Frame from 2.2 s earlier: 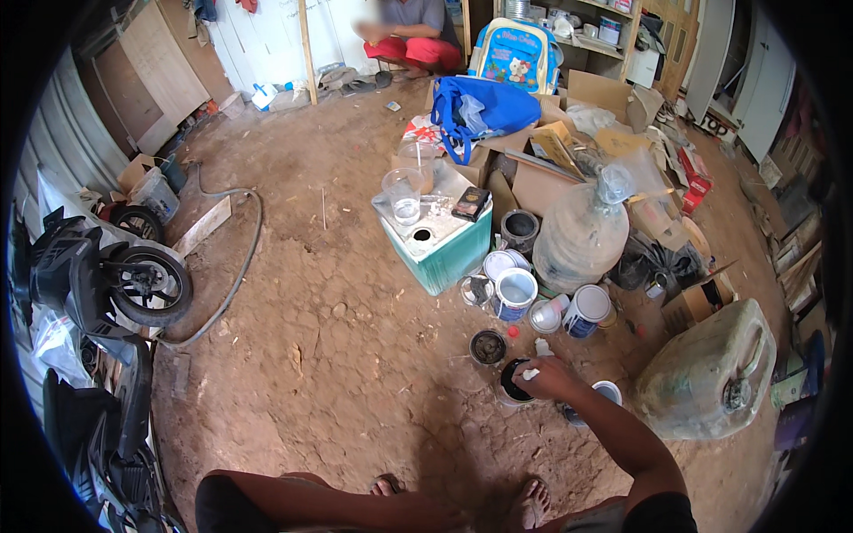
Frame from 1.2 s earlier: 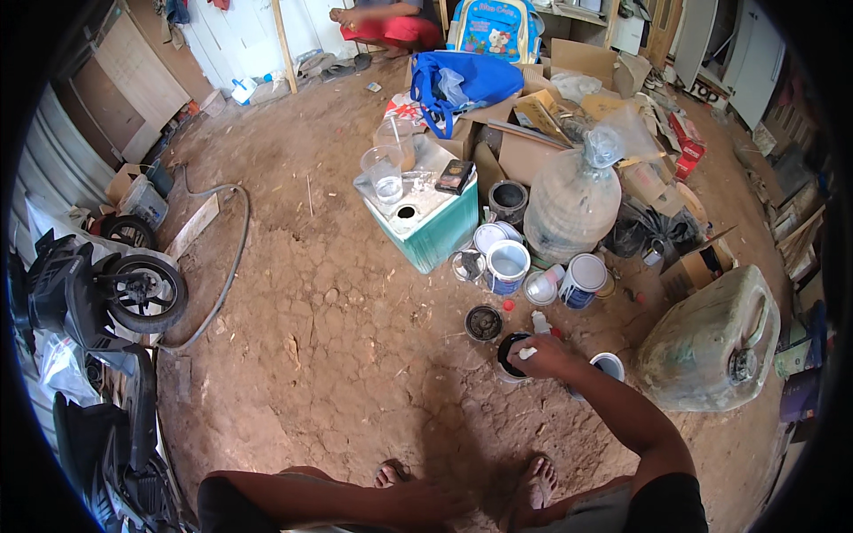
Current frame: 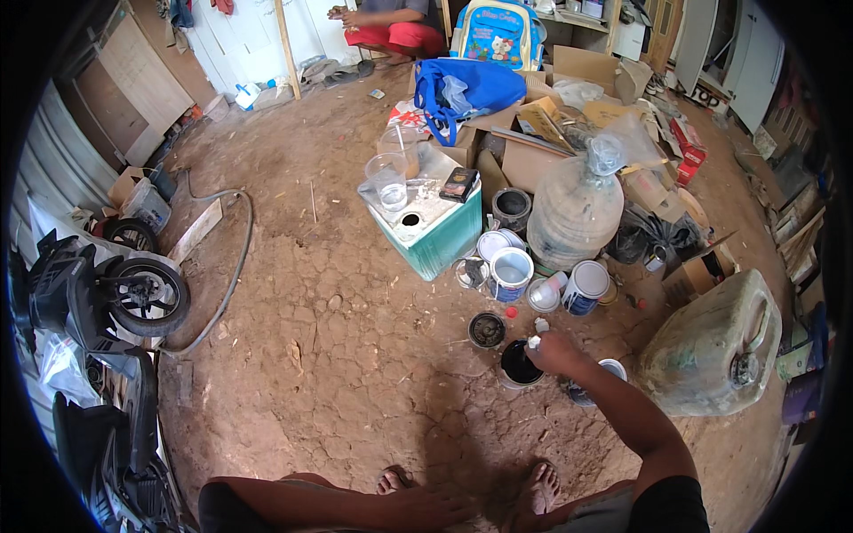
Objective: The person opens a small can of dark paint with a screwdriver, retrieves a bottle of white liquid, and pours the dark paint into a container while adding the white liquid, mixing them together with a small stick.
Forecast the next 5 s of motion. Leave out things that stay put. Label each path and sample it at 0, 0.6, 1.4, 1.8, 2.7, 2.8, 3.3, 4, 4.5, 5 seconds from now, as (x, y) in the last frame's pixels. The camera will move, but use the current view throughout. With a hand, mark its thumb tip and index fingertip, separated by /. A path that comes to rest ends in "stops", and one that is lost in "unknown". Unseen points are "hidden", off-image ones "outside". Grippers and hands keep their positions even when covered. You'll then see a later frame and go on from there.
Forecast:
small white-ended stirring stick: (533, 344) (533, 347) (535, 343) (529, 348) (525, 349) (530, 344) (532, 334) (534, 344) (540, 343) (543, 327)

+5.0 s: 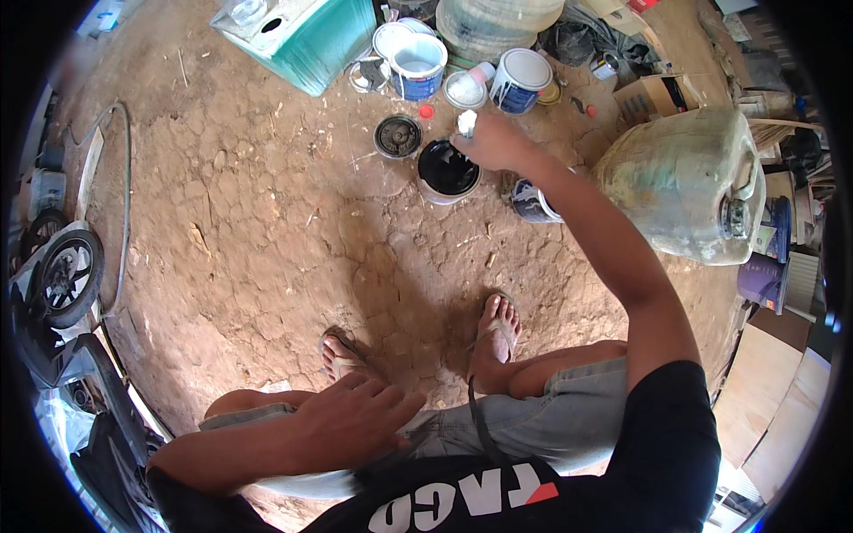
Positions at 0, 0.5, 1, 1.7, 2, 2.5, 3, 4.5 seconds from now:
small white-ended stirring stick: (467, 127) (455, 131) (435, 142) (458, 142) (448, 149) (455, 145) (453, 136) (450, 146)
left hand: (403, 444)/(416, 399) (398, 424)/(421, 388) (389, 435)/(411, 405) (400, 432)/(416, 404) stops
right hand: (448, 145)/(464, 143) (433, 144)/(456, 144) (416, 160)/(432, 149) (441, 152)/(460, 146) (432, 158)/(453, 155) (436, 154)/(456, 150) (436, 147)/(460, 149) (430, 150)/(452, 150)

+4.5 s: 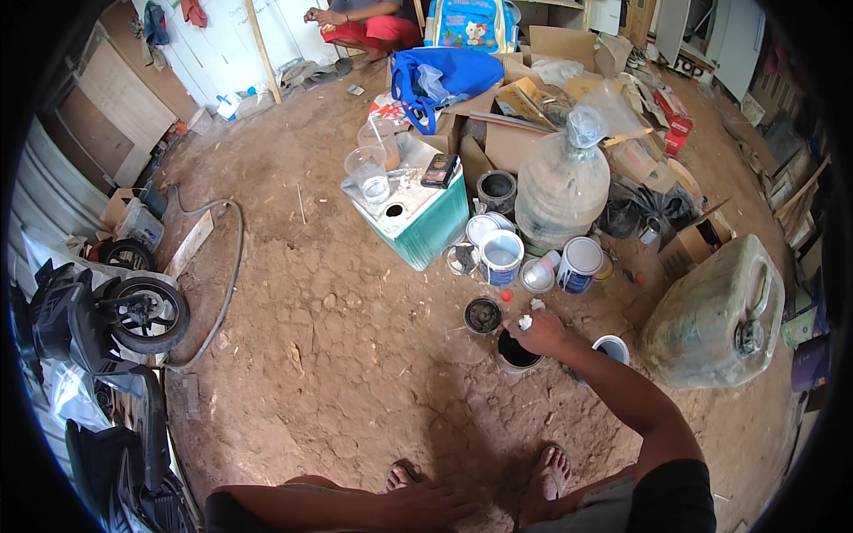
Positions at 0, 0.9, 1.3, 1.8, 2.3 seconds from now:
right hand: (509, 327)/(525, 326) (507, 329)/(525, 328) (515, 322)/(532, 326) (508, 327)/(528, 326) (500, 336)/(505, 315)

